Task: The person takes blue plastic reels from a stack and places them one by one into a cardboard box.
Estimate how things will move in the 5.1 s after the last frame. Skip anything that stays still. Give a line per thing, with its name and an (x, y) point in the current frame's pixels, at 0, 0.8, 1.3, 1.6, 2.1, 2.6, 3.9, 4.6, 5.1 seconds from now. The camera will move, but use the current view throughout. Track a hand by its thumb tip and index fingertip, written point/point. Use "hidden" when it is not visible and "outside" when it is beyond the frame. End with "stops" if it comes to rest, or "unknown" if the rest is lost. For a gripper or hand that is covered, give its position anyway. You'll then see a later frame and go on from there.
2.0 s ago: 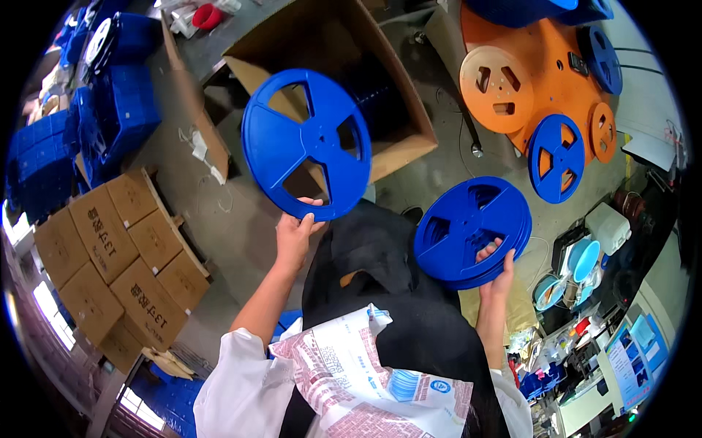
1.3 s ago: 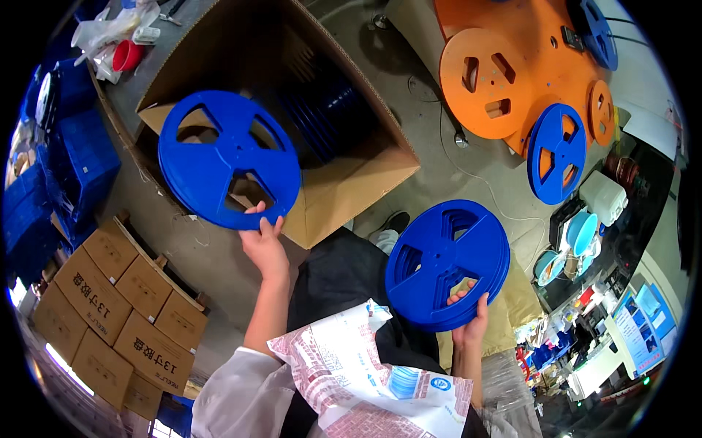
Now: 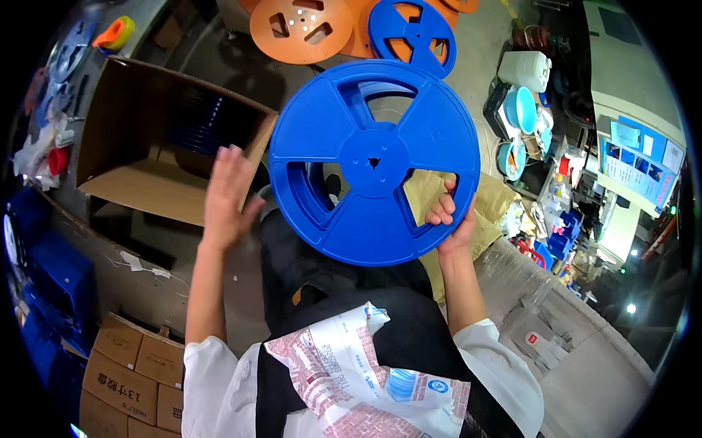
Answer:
small stack of blue plastic reels: (374, 164) (394, 195) (410, 194) (416, 186) (420, 163) (458, 169) (356, 168) (342, 148) (338, 164)
blue plastic reel: (374, 162) (397, 199) (410, 196) (412, 186) (423, 162) (308, 157) (195, 149) hidden hidden
blue plastic reel: hidden hidden hidden hidden hidden hidden (356, 168) (342, 146) (328, 164)
left hand: (251, 192)/(248, 160) (365, 227)/(380, 219) (380, 210)/(387, 205) (302, 236)/(301, 235) (335, 231)/(361, 209) (284, 263)/(283, 242) (210, 155)/(201, 156) (262, 232)/(280, 214) (257, 251)/(263, 236)
right hand: (475, 191)/(447, 180) (495, 191)/(464, 197) (498, 189)/(470, 194) (509, 191)/(485, 189) (519, 157)/(492, 147) (476, 155)/(459, 155) (403, 174)/(394, 168) (459, 151)/(438, 155) (473, 132)/(432, 139)

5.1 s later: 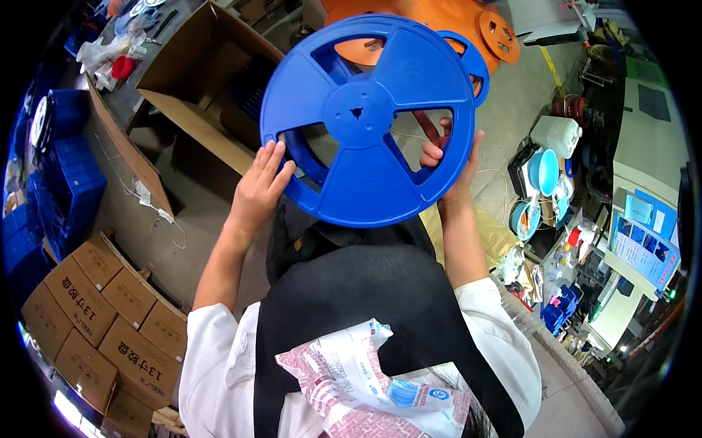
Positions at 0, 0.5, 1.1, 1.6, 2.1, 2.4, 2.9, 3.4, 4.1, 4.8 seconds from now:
small stack of blue plastic reels: (370, 125) (410, 142) (386, 94) (320, 52) (323, 55) (323, 57) (322, 59) (352, 60) (405, 144) (386, 122)
blue plastic reel: (363, 116) (283, 115) (259, 112) (268, 116) (272, 123) (273, 126) (277, 128) (282, 121) (254, 113) (247, 111)
left hand: (280, 174)/(291, 159) (258, 200)/(258, 183) (236, 198)/(236, 185) (251, 190)/(256, 173) (256, 201)/(262, 183) (256, 206)/(263, 186) (259, 210)/(267, 188) (254, 208)/(261, 191) (214, 184)/(215, 172) (251, 123)/(246, 121)
right hand: (481, 128)/(446, 122) (469, 143)/(445, 145) (384, 115)/(396, 104) (311, 115)/(322, 85) (315, 121)/(320, 86) (315, 124)/(320, 89) (317, 131)/(321, 104) (343, 110)/(353, 99) (438, 137)/(421, 141) (442, 142)/(420, 146)

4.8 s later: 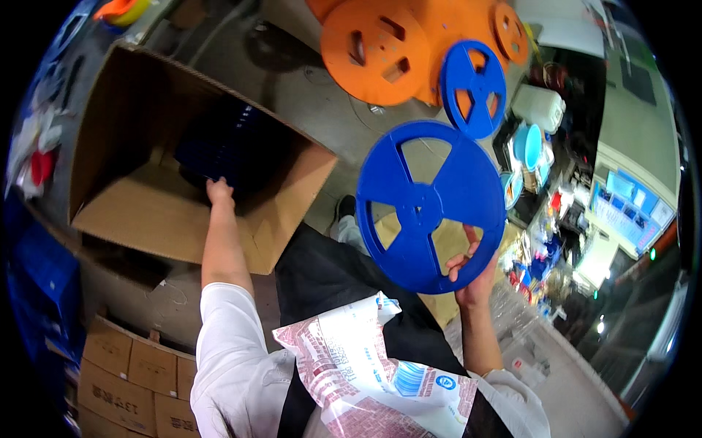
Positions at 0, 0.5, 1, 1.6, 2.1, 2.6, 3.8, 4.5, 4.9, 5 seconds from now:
small stack of blue plastic reels: (428, 207) (404, 182) (349, 244) (419, 183) (327, 150) (193, 227) (182, 263) (178, 252) (200, 179) (202, 168)
white and pink plastic wrapper: (367, 370) (367, 370) (367, 370) (367, 370) (367, 370) (367, 370) (545, 379) (545, 384) (471, 409) (445, 412)
left hand: (224, 175)/(216, 171) (207, 172)/(187, 153) (323, 288)/(336, 277) (222, 290)/(215, 282) (315, 332)/(330, 336) (260, 323)/(251, 317) (240, 316)/(227, 309) (229, 285)/(219, 279) (217, 202)/(210, 203) (217, 193)/(207, 192)
right hand: (495, 244)/(472, 248) (495, 225)/(483, 228) (493, 204)/(474, 236) (520, 116)/(521, 142) (466, 6)/(483, 43) outside outside outside (288, 406)/(265, 371) (343, 371)/(265, 316)

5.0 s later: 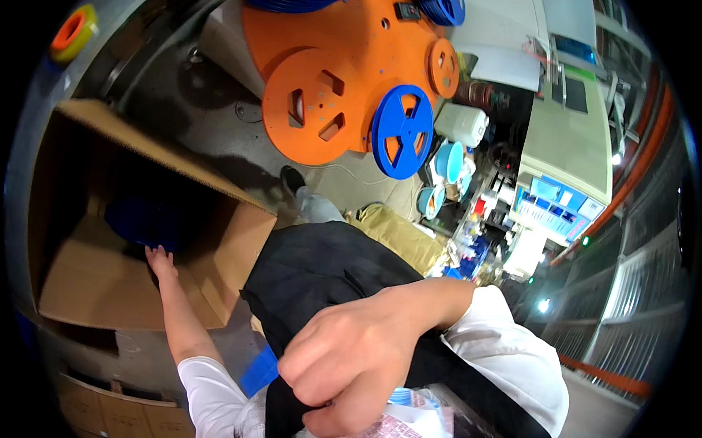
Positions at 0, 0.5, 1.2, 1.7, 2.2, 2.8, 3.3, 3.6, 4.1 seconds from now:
blue plastic reel: (403, 131) (400, 130) (447, 307) (427, 308) hidden hidden hidden hidden hidden
thick stack of blue plastic reels: outside outside outside outside outside outside outside outside (472, 140)
white and pink plastic wrapper: (408, 416) (345, 353) (345, 353) (345, 353) (345, 353) (345, 353) (345, 353) (345, 353) (432, 349)
left hand: (161, 244)/(150, 243) (172, 270)/(157, 258) (368, 224)/(372, 215) (406, 288)/(403, 286) (399, 228)/(399, 216) (236, 274)/(224, 267) (243, 292)/(229, 285) unknown
right hand: (360, 426)/(324, 419) (362, 168)/(378, 152) (426, 337)/(420, 333) (412, 318)/(408, 316) (420, 256)/(433, 249) (396, 55)/(402, 17) (271, 4)/outside (289, 20)/(300, 8) (443, 211)/(434, 184)

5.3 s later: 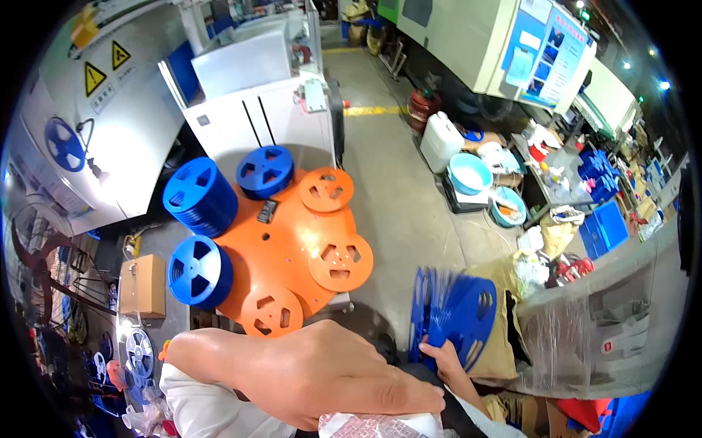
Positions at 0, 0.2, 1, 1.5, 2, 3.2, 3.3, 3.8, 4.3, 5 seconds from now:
thick stack of blue plastic reels: (453, 318) (455, 318) (427, 283) (437, 294) (433, 299) (395, 297) (396, 298) (423, 305) (467, 294) (493, 296)
white and pink plastic wrapper: (378, 426) (363, 410) (367, 409) (356, 406) (415, 432) hidden hidden hidden hidden hidden
left hand: (392, 416)/(440, 395) (361, 411)/(409, 396) (319, 381)/(337, 370) (347, 408)/(366, 398) outside outside outside (334, 417)/(359, 392) (464, 342)/(480, 334) (543, 291)/(545, 282)
right hand: (422, 347)/(425, 340) (422, 342)/(426, 337) (406, 318)/(408, 312) (416, 325)/(418, 320) (421, 331)/(423, 325) (395, 333)/(397, 325) (396, 333)/(398, 325) (411, 344)/(413, 337) (443, 322)/(443, 319) (456, 314)/(456, 311)

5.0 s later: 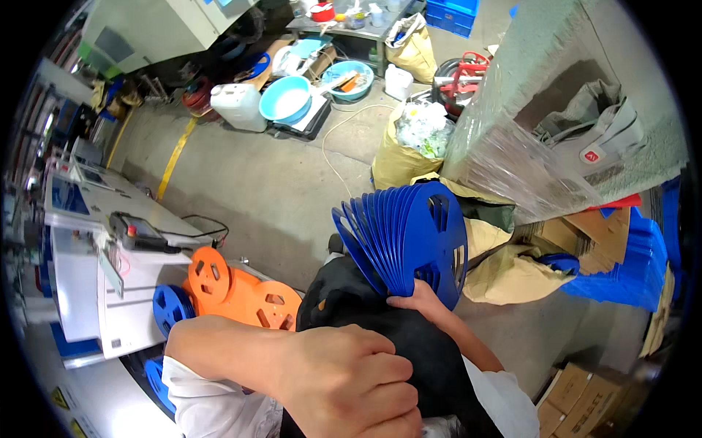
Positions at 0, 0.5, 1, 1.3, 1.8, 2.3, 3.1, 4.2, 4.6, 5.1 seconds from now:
thick stack of blue plastic reels: (406, 241) (417, 232) (423, 254) (419, 275) (407, 298) (433, 314) outside outside outside outside
white and pink plastic wrapper: hidden hidden hidden (374, 111) (403, 141) hidden hidden hidden hidden hidden
left hand: (407, 416)/(400, 405) (326, 150)/(317, 136) (359, 61)/(358, 65) (397, 116)/(404, 110) (399, 151)/(394, 138) (399, 147)/(399, 143) (493, 371)/(497, 374) outside outside outside
right hand: (387, 302)/(388, 287) (377, 271)/(384, 269) (372, 273)/(381, 275) (369, 298)/(376, 298) (353, 316)/(362, 316) (384, 332)/(391, 331) outside outside outside outside

